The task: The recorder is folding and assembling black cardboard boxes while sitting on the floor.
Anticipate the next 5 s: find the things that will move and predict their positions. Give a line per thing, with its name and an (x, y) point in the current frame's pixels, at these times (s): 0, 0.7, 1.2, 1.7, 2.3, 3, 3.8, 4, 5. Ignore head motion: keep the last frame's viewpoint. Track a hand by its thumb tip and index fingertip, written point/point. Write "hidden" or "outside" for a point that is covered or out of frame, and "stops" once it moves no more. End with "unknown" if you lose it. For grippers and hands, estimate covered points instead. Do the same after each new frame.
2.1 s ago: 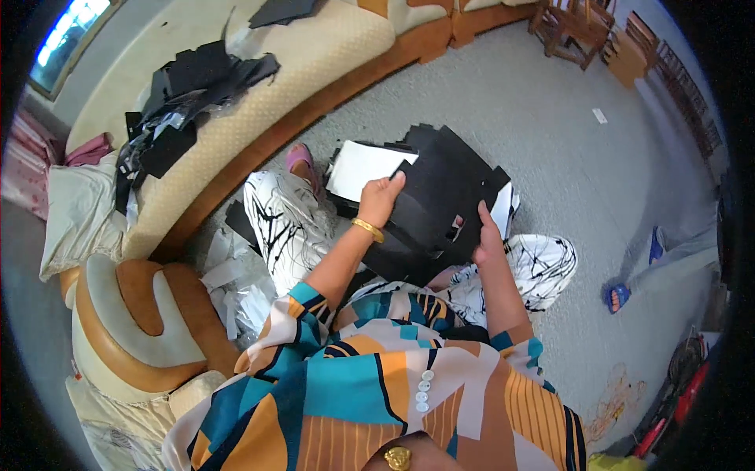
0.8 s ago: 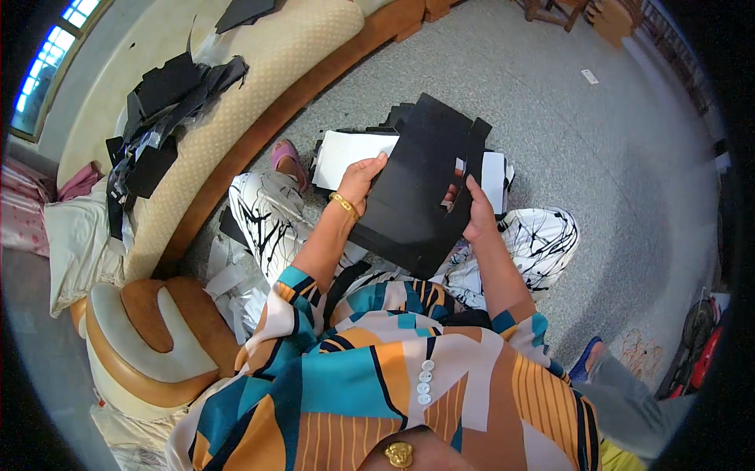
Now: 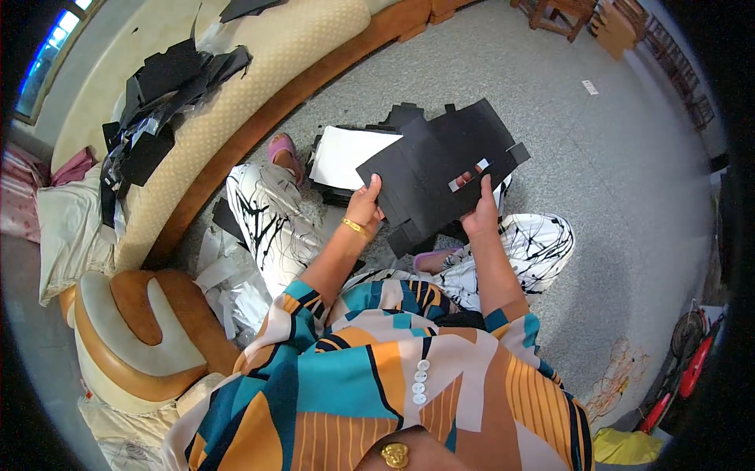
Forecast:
black slotted cardboard sheet: (439, 168) (444, 156) (432, 158) (426, 161) (408, 157) (403, 170) (432, 173) (433, 177) (434, 170)
left hand: (375, 172)/(388, 177) (404, 202)/(420, 202) (357, 186)/(372, 186) (391, 179)/(400, 176) (378, 174)/(384, 174) (394, 190)/(397, 191) (399, 182)/(397, 184) (394, 185)/(391, 187) (425, 213)/(439, 187)
right hand: (487, 175)/(475, 168) (480, 178)/(468, 167) (465, 184)/(462, 180) (450, 196)/(446, 190) (434, 172)/(437, 177) (441, 186)/(442, 185) (485, 207)/(485, 211) (484, 208)/(484, 212) (476, 218)/(491, 218)

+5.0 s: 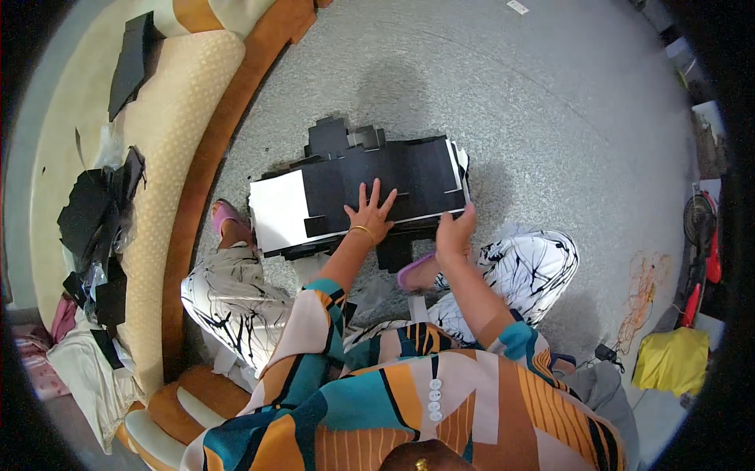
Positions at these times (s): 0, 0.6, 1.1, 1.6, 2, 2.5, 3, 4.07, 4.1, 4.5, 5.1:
black cardboard box with long lid: (196, 337) (196, 337) (196, 337) (196, 337) (196, 337) (196, 337) (233, 303) (194, 391) (197, 392) (232, 424) (236, 408)
right hand: (447, 212)/(464, 204) (438, 212)/(446, 185) (412, 211)/(423, 175) (425, 213)/(429, 169) (432, 200)/(426, 165) (433, 240)/(428, 228) (429, 264)/(426, 256) (377, 276)/(371, 258) (363, 278)/(358, 257) (288, 379)/(300, 297) (319, 339)/(308, 294)

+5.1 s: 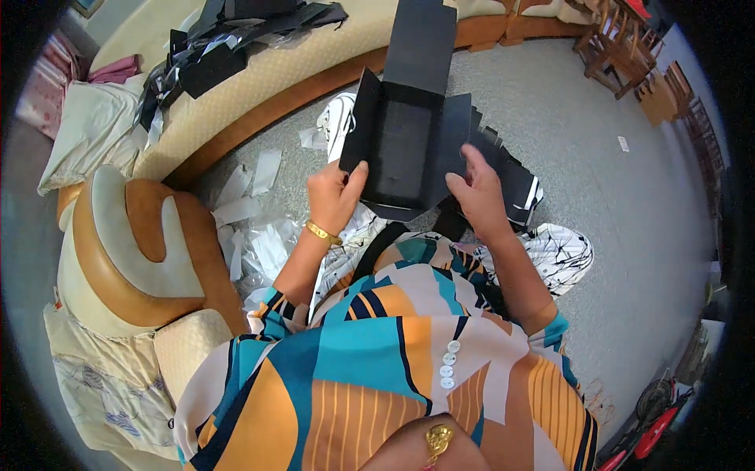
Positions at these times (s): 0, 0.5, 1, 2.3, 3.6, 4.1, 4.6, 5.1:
black cardboard box with long lid: (403, 147) (431, 154) (443, 260) (444, 284) (370, 232) (379, 227) (391, 199) (333, 112)
left hand: (365, 166)/(353, 181) (400, 171)/(401, 127) (460, 198)/(467, 183) (463, 214)/(434, 225) (250, 170)/(252, 181) (304, 240)/(306, 232) (319, 190)/(358, 188) (302, 118)/(335, 98)
right hand: (450, 179)/(459, 150) (414, 227)/(420, 192) (449, 250)/(447, 232) (497, 308)/(459, 276) (517, 245)/(510, 247) (489, 218)/(488, 201) (510, 232)/(502, 209) (505, 229)/(494, 209)

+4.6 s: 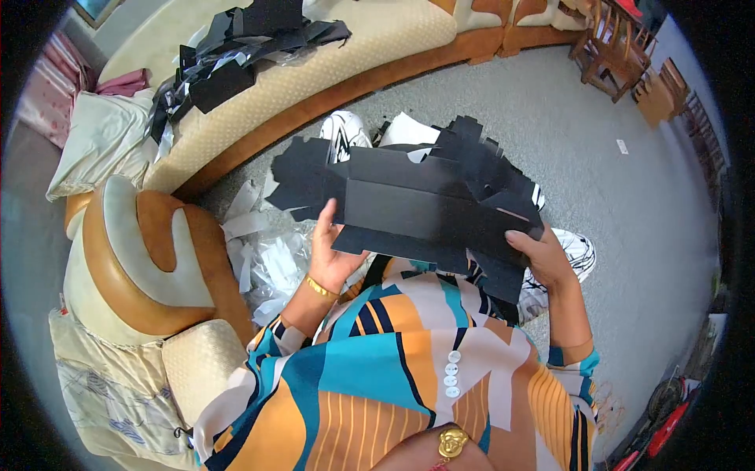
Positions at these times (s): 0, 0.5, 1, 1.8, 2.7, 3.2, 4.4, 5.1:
black cardboard box with long lid: (401, 203) (352, 127) (375, 117) (418, 145) (438, 147) (447, 142) (434, 155) (443, 138)
left hand: (331, 199)/(368, 198) (317, 130)/(347, 113) (377, 133)/(411, 127) (418, 155)/(442, 151) (383, 162)/(408, 155) (387, 174)/(380, 169) (404, 154)/(414, 154) (393, 138)/(403, 136)
right hand: (512, 234)/(504, 214) (508, 231)/(497, 215) (477, 146)/(478, 140) (459, 125)/(478, 129) (482, 127)/(495, 132) (497, 129)/(509, 129) (480, 133)/(497, 131) (484, 171)/(465, 172)

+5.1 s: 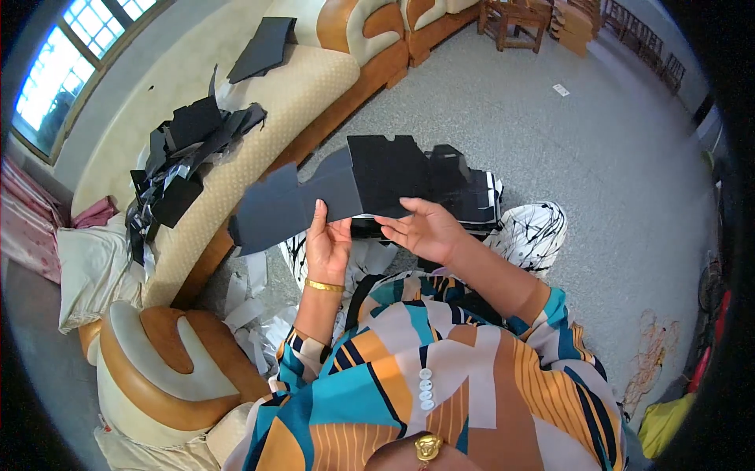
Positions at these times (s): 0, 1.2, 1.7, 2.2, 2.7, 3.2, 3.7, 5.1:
black cardboard box with long lid: (360, 183) (353, 174) (352, 183) (361, 179) (320, 163) (333, 180) (406, 158) (414, 201)
left hand: (318, 201)/(326, 195) (285, 208)/(291, 197) (283, 216)/(291, 207) (292, 218)/(297, 214) (300, 182)/(309, 171) (341, 183)/(357, 174) (336, 199)/(351, 202) (345, 220)/(349, 218)
right hand: (406, 195)/(393, 203) (488, 171)/(447, 169) (466, 176)/(452, 174) (472, 158)/(438, 163) (490, 169)/(445, 174) (403, 178)/(382, 179) (427, 161)/(421, 170) (414, 211)/(407, 218)

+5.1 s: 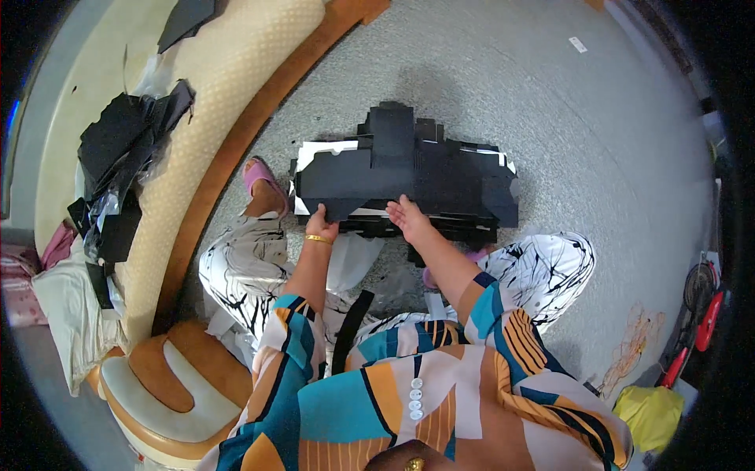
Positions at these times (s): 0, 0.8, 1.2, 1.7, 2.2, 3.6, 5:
left hand: (319, 202)/(324, 198) (358, 170)/(342, 148) (405, 193)/(384, 156) (389, 204)/(379, 166) (387, 206)/(377, 170) (370, 214)/(351, 179) (361, 218)/(349, 175)
right hand: (403, 193)/(395, 200) (513, 193)/(523, 205) (507, 201)/(512, 214) (506, 207)/(514, 203) (444, 214)/(470, 178) (438, 218)/(463, 179) (432, 212)/(457, 172)

